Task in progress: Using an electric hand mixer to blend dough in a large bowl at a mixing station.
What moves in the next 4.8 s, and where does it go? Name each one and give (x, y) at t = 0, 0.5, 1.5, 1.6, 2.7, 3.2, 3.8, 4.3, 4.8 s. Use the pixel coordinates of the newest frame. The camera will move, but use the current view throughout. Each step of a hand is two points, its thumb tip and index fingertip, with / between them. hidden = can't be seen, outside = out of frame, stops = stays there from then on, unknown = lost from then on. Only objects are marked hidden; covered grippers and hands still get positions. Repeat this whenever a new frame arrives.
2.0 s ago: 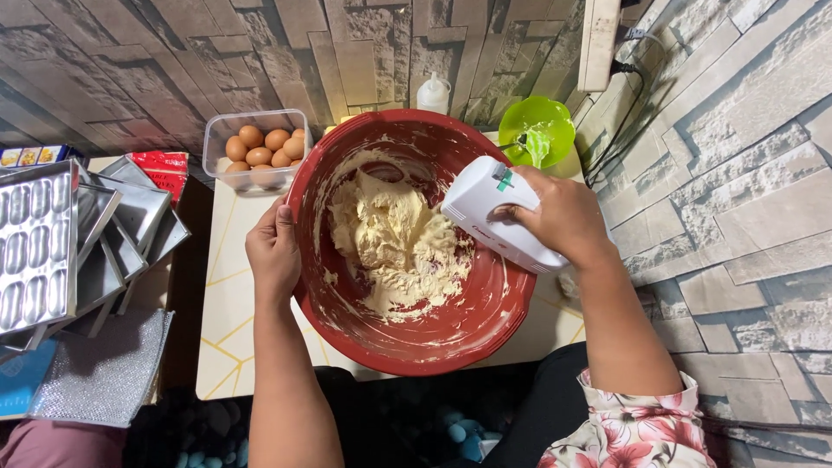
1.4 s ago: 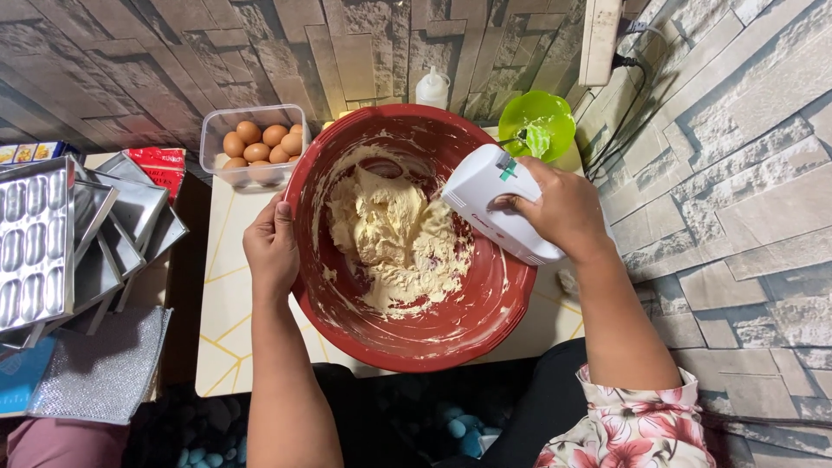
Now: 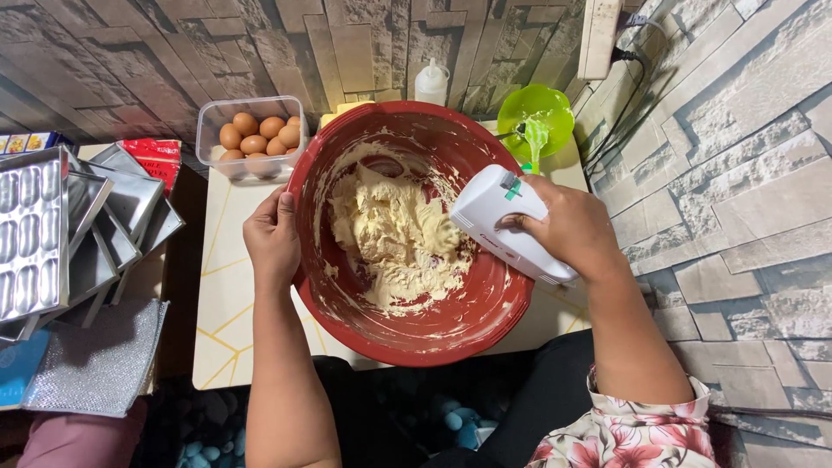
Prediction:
white electric hand mixer: (510, 224) (509, 232) (506, 226) (506, 228) (494, 245) (492, 245) (497, 252) (491, 233) (489, 220)
right hand: (504, 221)/(523, 180) (507, 234)/(520, 192) (505, 228)/(520, 185) (505, 230)/(519, 186) (497, 250)/(506, 204) (498, 251)/(505, 205) (497, 254)/(504, 208) (499, 237)/(508, 193) (497, 222)/(507, 179)

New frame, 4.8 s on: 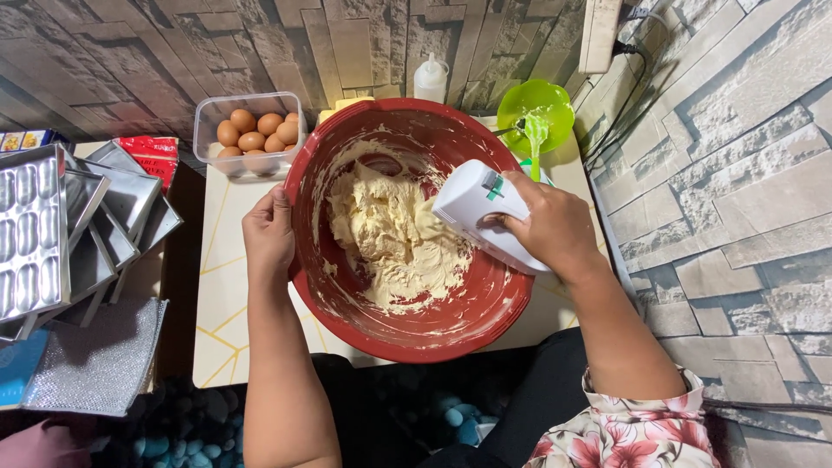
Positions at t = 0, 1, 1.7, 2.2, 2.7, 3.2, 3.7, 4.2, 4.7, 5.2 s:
large red mixing bowl: (410, 230) (408, 234) (407, 233) (414, 236) (409, 234) (408, 234) (412, 234) (414, 234) (429, 238) (430, 238)
white electric hand mixer: (489, 216) (506, 227) (505, 221) (500, 212) (495, 217) (491, 243) (470, 265) (442, 273) (435, 270) (459, 272)
left hand: (282, 186)/(292, 180) (284, 189)/(294, 189) (308, 192)/(292, 184) (330, 199)/(302, 173) (317, 196)/(294, 178) (306, 192)/(291, 181) (298, 188)/(292, 179) (296, 188)/(292, 180) (316, 189)/(308, 181) (317, 186)/(312, 182)
right hand: (497, 218)/(507, 174) (503, 227)/(517, 183) (503, 226)/(518, 180) (510, 221)/(520, 172) (507, 223)/(513, 177) (497, 249)/(497, 203) (482, 272)/(471, 223) (466, 285)/(451, 242) (463, 290)/(442, 234) (486, 286)/(463, 237)

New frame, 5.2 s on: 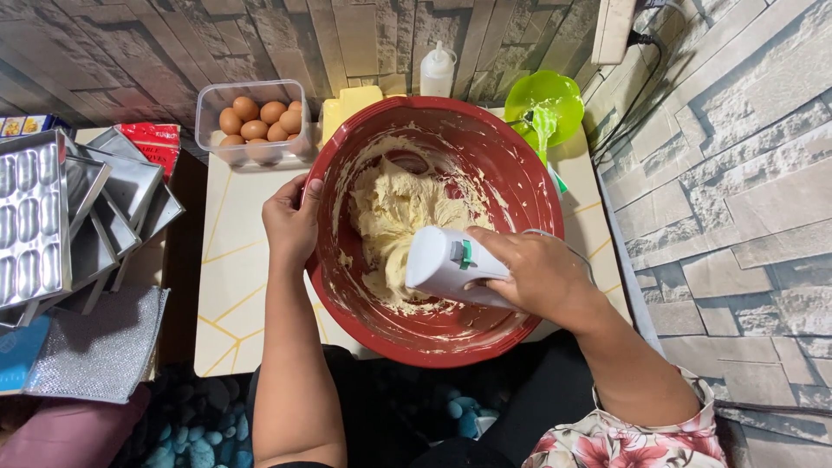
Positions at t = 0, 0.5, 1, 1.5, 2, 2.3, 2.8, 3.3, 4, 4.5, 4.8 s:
large red mixing bowl: (433, 231) (415, 223) (387, 213) (389, 212) (391, 213) (392, 213) (397, 213) (396, 214) (407, 216) stops
white electric hand mixer: (462, 266) (486, 263) (496, 231) (495, 223) (501, 222) (499, 217) (501, 206) (496, 207) (493, 197) (498, 210) (503, 224)
left hand: (318, 177)/(314, 173) (295, 177)/(292, 170) (292, 181)/(275, 167) (297, 183)/(272, 161) (302, 185)/(271, 157) (304, 185)/(273, 155) (313, 187)/(282, 155) stops
right hand: (489, 281)/(467, 231) (498, 268)/(489, 219) (500, 237)/(509, 190) (499, 229)/(512, 183) (503, 225)/(517, 180) (501, 222)/(517, 177) (507, 214)/(526, 166) (500, 215)/(518, 166) (503, 208)/(520, 158) (506, 220)/(520, 170) (512, 234)/(522, 185)

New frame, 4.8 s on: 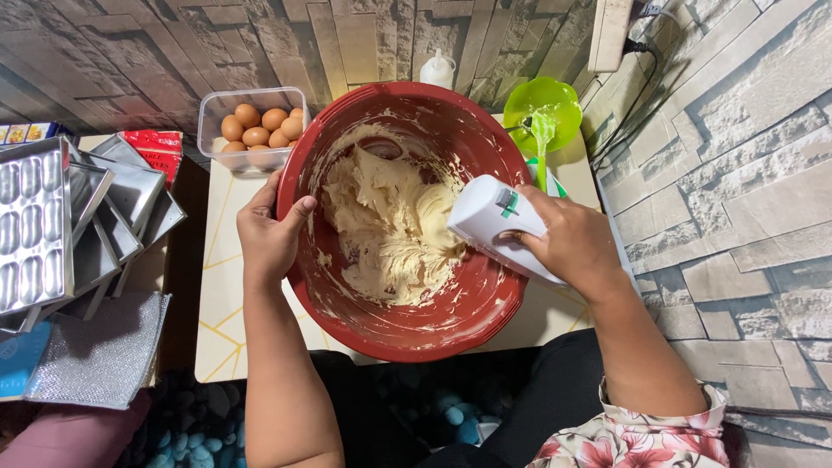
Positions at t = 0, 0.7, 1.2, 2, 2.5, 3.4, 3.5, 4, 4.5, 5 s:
large red mixing bowl: (404, 222) (408, 222) (409, 221) (416, 220) (414, 221) (413, 220) (413, 220) (413, 220) (405, 227) (426, 247)
white electric hand mixer: (503, 229) (496, 259) (457, 269) (448, 271) (473, 268) (490, 258) (484, 262) (448, 272) (435, 256) (432, 277)
left hand: (318, 193)/(287, 162) (316, 192)/(286, 161) (315, 189)/(288, 161) (322, 189)/(296, 164) (319, 188)/(292, 163) (319, 186)/(294, 161) (319, 185)/(294, 161) (317, 185)/(292, 163) (305, 196)/(282, 183) (316, 200)/(305, 214)
right hand: (512, 238)/(522, 190) (507, 267)/(507, 220) (485, 289)/(470, 238) (477, 292)/(456, 239) (498, 282)/(482, 235) (509, 270)/(497, 227) (505, 276)/(490, 231) (477, 292)/(454, 241) (461, 269)/(430, 220) (439, 292)/(412, 248)

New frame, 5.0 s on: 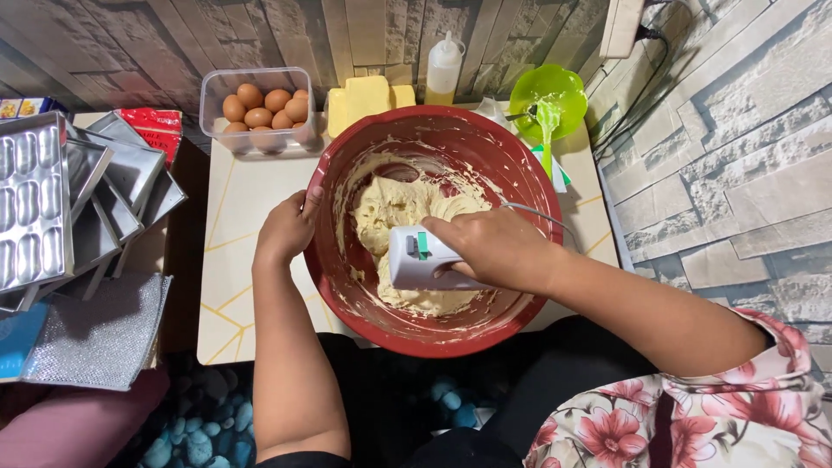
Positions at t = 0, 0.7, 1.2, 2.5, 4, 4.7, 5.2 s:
white electric hand mixer: (442, 259) (505, 251) (470, 259) (487, 255) (430, 261) (510, 247) (504, 205)
left hand: (323, 182)/(310, 196) (321, 169)/(321, 184) (320, 167)/(321, 184) (317, 167)/(320, 186) (315, 168)/(320, 187) (316, 172)/(320, 195) (310, 209)/(326, 242)
right hand: (449, 273)/(423, 230) (518, 259)/(498, 219) (475, 269)/(461, 235) (493, 270)/(473, 233) (436, 271)/(413, 236) (516, 250)/(507, 216) (503, 206)/(506, 172)

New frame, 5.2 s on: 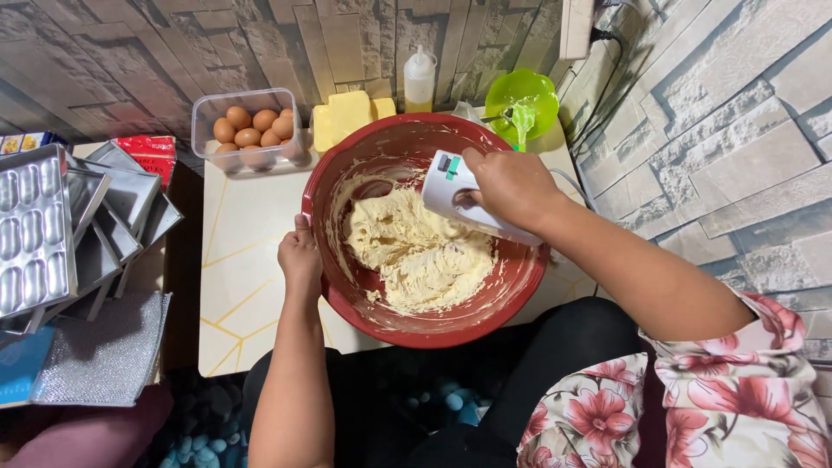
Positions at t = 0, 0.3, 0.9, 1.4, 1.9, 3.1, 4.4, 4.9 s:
white electric hand mixer: (476, 198) (484, 192) (495, 217) (463, 173) (472, 180) (458, 179) (496, 214) (474, 191)
left hand: (298, 216)/(316, 247) (285, 183)/(312, 205) (294, 200)/(301, 206) (272, 218)/(306, 226) (309, 182)/(310, 173) (300, 183)/(315, 199) stops
right hand: (475, 199)/(475, 167) (476, 189)/(487, 161) (484, 211)/(498, 186) (450, 163)/(471, 136) (457, 171)/(471, 132) (442, 172)/(451, 130) (482, 202)/(493, 163) (459, 179)/(471, 141)

